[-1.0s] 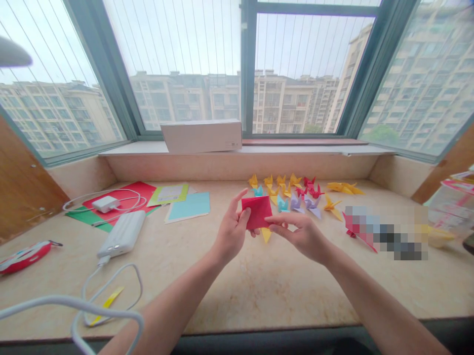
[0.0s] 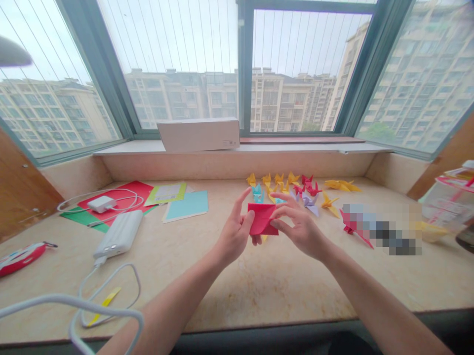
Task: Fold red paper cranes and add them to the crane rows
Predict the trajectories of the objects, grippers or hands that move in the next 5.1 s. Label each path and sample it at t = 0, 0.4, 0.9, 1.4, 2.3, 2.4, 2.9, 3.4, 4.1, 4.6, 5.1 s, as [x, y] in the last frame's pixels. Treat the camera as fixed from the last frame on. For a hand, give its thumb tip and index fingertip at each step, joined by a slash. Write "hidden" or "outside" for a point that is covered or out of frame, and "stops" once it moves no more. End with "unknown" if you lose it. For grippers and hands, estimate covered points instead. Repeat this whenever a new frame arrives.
partly folded red origami paper: [263, 219] [267, 212] [273, 209] [272, 203] [271, 208] [270, 211] [273, 219] [274, 220] [272, 221] stops
left hand: [257, 211]/[249, 191] [267, 225]/[272, 224] [274, 229]/[273, 225] [267, 220]/[267, 220] [268, 218]/[269, 219] [268, 218]/[270, 222] [270, 222]/[268, 233] [267, 218]/[268, 218] [264, 217]/[265, 218] [267, 219]/[269, 222] [267, 220]/[268, 234]
right hand: [271, 222]/[271, 223] [279, 215]/[278, 215] [281, 212]/[284, 215] [280, 212]/[277, 211] [276, 214]/[274, 211] [277, 213]/[277, 209] [275, 214]/[275, 202] [280, 216]/[275, 219] [273, 218]/[271, 216] [273, 218]/[276, 195] [275, 212]/[274, 199]

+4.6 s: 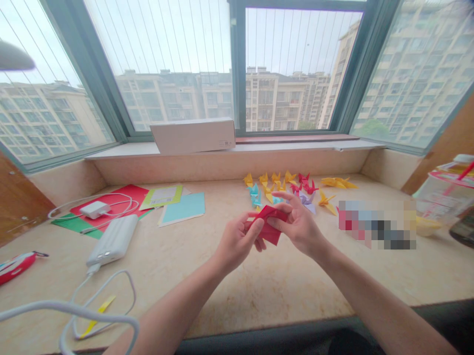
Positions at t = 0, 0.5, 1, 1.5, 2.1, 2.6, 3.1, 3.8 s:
partly folded red origami paper: [270, 224] [267, 224] [268, 217] [258, 223] [261, 221] [249, 221] [250, 223] [255, 222]
left hand: [264, 220]/[266, 223] [264, 221]/[265, 235] [269, 225]/[270, 225] [271, 224]/[271, 226] [269, 222]/[271, 226] [258, 214]/[256, 235] [253, 213]/[257, 239] [260, 216]/[266, 222]
right hand: [270, 219]/[272, 195] [271, 213]/[270, 200] [269, 213]/[270, 205] [271, 219]/[259, 212] [271, 215]/[267, 210] [263, 225]/[255, 219] [265, 226]/[254, 221] [265, 216]/[262, 219]

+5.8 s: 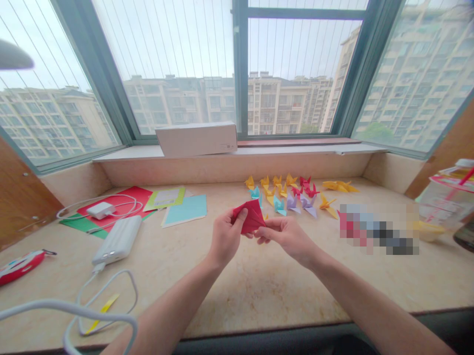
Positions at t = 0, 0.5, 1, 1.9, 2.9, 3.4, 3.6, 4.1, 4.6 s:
partly folded red origami paper: [250, 216] [250, 217] [256, 222] [262, 220] [263, 227] [256, 219] [256, 220] [258, 223] [259, 226]
left hand: [249, 208]/[252, 213] [249, 210]/[251, 217] [255, 215]/[258, 221] [257, 216]/[253, 208] [260, 219]/[260, 224] [257, 217]/[255, 221] [257, 217]/[254, 222] [260, 219]/[259, 228] [260, 219]/[257, 230]
right hand: [257, 231]/[254, 234] [258, 229]/[255, 238] [258, 227]/[257, 236] [260, 227]/[253, 228] [267, 215]/[264, 218] [256, 229]/[254, 233] [256, 228]/[253, 233] [257, 229]/[254, 237] [256, 228]/[254, 238]

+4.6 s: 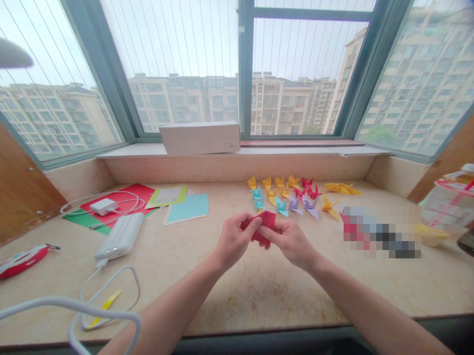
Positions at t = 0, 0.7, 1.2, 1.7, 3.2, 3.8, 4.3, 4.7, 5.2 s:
partly folded red origami paper: [261, 226] [266, 216] [260, 221] [260, 221] [254, 221] [258, 217] [262, 232] [264, 230] [263, 227]
left hand: [263, 219]/[260, 231] [264, 222]/[261, 209] [254, 211]/[259, 218] [255, 214]/[257, 211] [247, 208]/[255, 214] [265, 223]/[260, 206] [268, 228]/[264, 220] [265, 226]/[262, 221] [261, 223]/[262, 218]
right hand: [259, 228]/[257, 239] [269, 216]/[264, 226] [266, 222]/[268, 206] [271, 219]/[267, 208] [266, 235]/[256, 231] [266, 227]/[266, 234] [269, 225]/[266, 226] [268, 227]/[267, 223] [269, 223]/[270, 210]

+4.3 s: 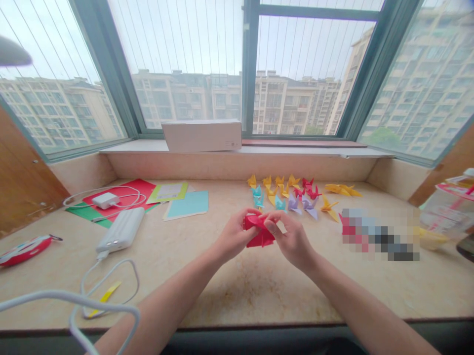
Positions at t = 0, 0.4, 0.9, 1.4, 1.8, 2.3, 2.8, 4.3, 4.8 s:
partly folded red origami paper: [260, 230] [263, 228] [261, 225] [269, 230] [260, 226] [260, 228] [260, 228] [268, 224] [266, 225]
left hand: [266, 226]/[263, 218] [263, 225]/[261, 219] [259, 221]/[260, 216] [264, 226]/[269, 230] [258, 218]/[257, 216] [251, 208]/[255, 217] [252, 208]/[256, 218] [240, 199]/[248, 203] [252, 210]/[258, 216]
right hand: [267, 223]/[264, 224] [267, 225]/[265, 221] [268, 221]/[269, 209] [268, 218]/[269, 213] [268, 222]/[257, 211] [264, 227]/[256, 217] [267, 231]/[254, 225] [267, 224]/[266, 218] [265, 225]/[267, 221]

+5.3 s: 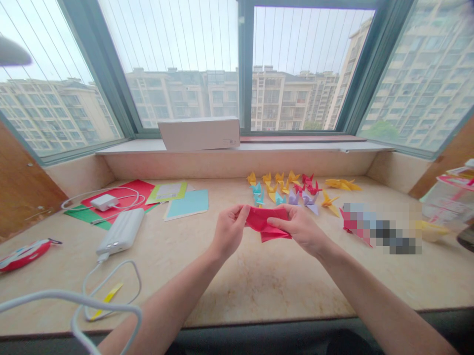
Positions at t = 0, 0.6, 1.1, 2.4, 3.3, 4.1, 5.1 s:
partly folded red origami paper: [268, 221] [265, 225] [267, 213] [268, 215] [270, 223] [269, 221] [258, 218]
left hand: [252, 205]/[258, 212] [263, 214]/[264, 220] [254, 205]/[266, 210] [255, 211]/[269, 213] [265, 216]/[271, 215] [253, 210]/[270, 212] [249, 205]/[253, 211]
right hand: [267, 220]/[266, 217] [264, 223]/[262, 220] [273, 209]/[271, 202] [267, 213]/[271, 204] [263, 216]/[267, 213] [265, 214]/[269, 211] [258, 228]/[261, 206]

